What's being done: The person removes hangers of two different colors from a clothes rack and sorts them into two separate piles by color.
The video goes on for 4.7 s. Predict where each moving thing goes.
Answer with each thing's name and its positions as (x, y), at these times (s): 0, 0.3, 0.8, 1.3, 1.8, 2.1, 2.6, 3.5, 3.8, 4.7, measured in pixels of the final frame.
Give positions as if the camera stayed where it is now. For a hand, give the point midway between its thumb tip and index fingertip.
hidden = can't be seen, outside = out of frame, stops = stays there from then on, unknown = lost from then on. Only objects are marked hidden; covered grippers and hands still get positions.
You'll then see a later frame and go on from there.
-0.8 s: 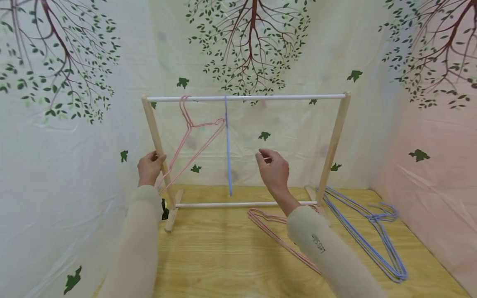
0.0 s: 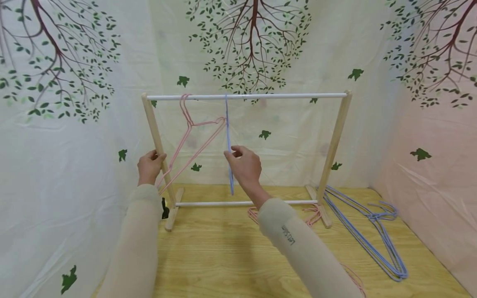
blue wire hanger: (229, 147) (236, 148) (243, 143) (252, 142) (263, 142) (270, 137) (286, 144) (342, 172) (361, 178) (403, 186)
right hand: (229, 149) (239, 149) (251, 148) (262, 147) (276, 147) (284, 146) (303, 159) (365, 193) (384, 200) (427, 211)

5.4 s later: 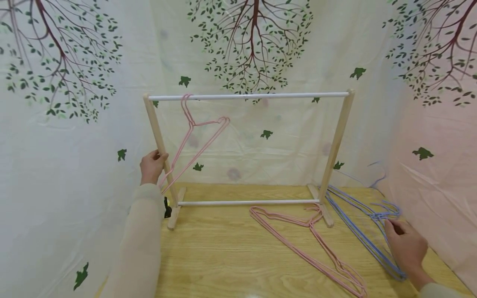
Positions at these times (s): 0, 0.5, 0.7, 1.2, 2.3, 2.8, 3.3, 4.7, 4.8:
blue wire hanger: (370, 207) (372, 211) (374, 217) (371, 226) (375, 230) stops
pink wire hanger: (195, 141) (195, 141) (195, 141) (195, 141) (195, 141) (195, 141) (195, 141) (205, 144) (209, 144)
right hand: (388, 221) (392, 223) (393, 226) (382, 216) (275, 162) (220, 156) (184, 159) (195, 165) (198, 164)

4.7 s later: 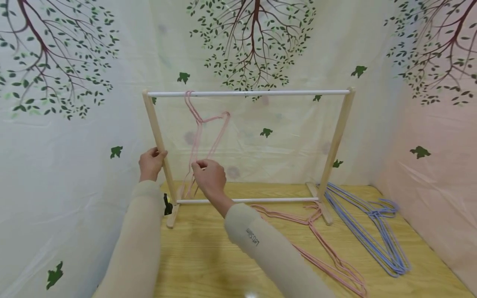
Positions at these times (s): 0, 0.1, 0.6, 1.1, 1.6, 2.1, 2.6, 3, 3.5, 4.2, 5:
pink wire hanger: (204, 142) (208, 142) (221, 144) (236, 142) (243, 138) (258, 130) (275, 134) (284, 144) (288, 162) (294, 193) (304, 224)
right hand: (194, 163) (198, 163) (221, 160) (244, 157) (263, 152) (281, 150) (299, 157) (310, 170) (315, 188) (323, 217) (332, 245)

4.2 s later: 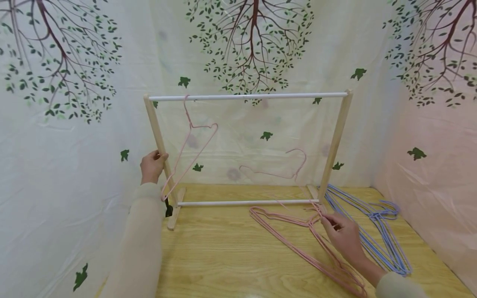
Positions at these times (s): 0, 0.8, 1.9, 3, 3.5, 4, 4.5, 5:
pink wire hanger: (292, 194) (302, 224) (301, 243) (281, 254) stops
pink wire hanger: (192, 145) (192, 145) (192, 145) (192, 145) (192, 145) (190, 145) (198, 145) (205, 146)
right hand: (321, 217) (331, 245) (334, 249) (255, 188) (205, 163) (175, 161) (181, 162) (194, 162)

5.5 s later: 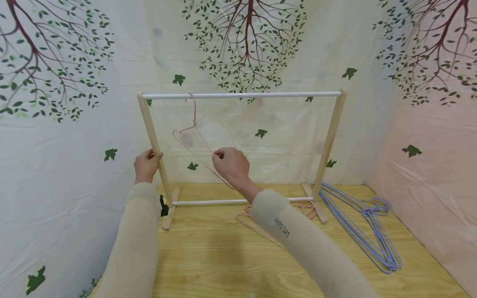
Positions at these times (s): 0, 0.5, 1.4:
pink wire hanger: (200, 147) (208, 142) (253, 142)
right hand: (214, 154) (228, 151) (277, 157)

